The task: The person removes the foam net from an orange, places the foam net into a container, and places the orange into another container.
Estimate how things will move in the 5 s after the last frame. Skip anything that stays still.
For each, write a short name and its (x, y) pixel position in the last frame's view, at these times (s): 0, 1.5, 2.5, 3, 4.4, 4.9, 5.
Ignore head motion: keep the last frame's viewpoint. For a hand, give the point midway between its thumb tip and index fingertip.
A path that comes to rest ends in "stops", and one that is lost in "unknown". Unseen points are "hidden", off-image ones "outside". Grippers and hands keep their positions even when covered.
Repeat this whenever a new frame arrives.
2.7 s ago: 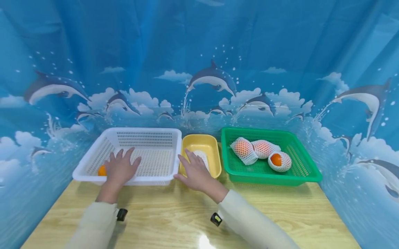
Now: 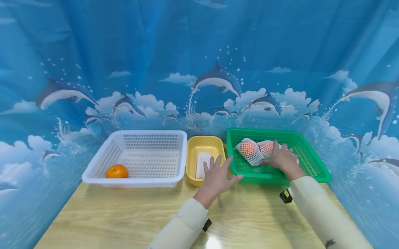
deep-colored orange: hidden (286, 163) (286, 163) (274, 159) (227, 162) (218, 161) (216, 162)
white foam net: hidden (285, 163) (286, 163) (274, 157) (227, 162) (216, 163) (215, 163)
left hand: (237, 166) (239, 168) (239, 169) (239, 168) (220, 153) (208, 155) (207, 156)
right hand: (268, 152) (284, 163) (288, 156) (274, 154) (227, 160) (223, 161) (221, 162)

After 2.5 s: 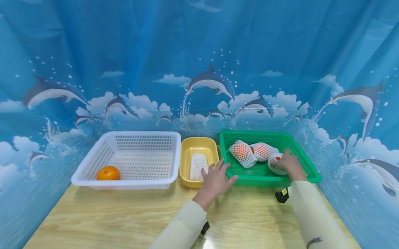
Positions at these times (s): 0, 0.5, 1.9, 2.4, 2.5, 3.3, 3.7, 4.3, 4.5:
deep-colored orange: (278, 163) (267, 159) (221, 163) (212, 162) (211, 163) (205, 181) (200, 190) (197, 203) (196, 205)
white foam net: (277, 164) (266, 158) (221, 163) (210, 163) (209, 164) (203, 182) (199, 190) (196, 204) (196, 207)
left hand: (233, 170) (232, 169) (214, 154) (202, 156) (201, 157) (196, 172) (195, 182) (196, 201) (196, 204)
right hand: (280, 157) (267, 154) (221, 160) (216, 162) (215, 163) (202, 183) (197, 190) (195, 204) (194, 207)

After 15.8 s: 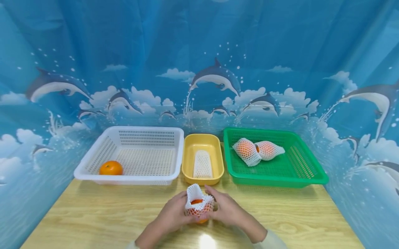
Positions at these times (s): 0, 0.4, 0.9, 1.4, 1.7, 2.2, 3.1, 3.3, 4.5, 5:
white foam net: (199, 201) (198, 200) (199, 204) (198, 201) (196, 207) (192, 202) (178, 183) (184, 187) (191, 187) (190, 190)
left hand: (199, 208) (194, 210) (200, 209) (199, 209) (189, 208) (186, 207) (181, 193) (185, 197) (191, 196) (188, 196)
right hand: (203, 200) (197, 206) (201, 205) (199, 203) (199, 206) (195, 211) stops

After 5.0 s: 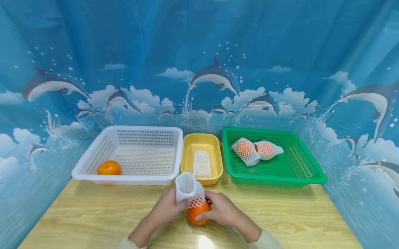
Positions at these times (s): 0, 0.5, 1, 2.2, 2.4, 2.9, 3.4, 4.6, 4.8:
white foam net: (190, 190) (193, 177) (198, 160) (205, 163) stops
left hand: (187, 196) (189, 185) (191, 158) (203, 163) (204, 163) (204, 169) (205, 175) (198, 205) (199, 204)

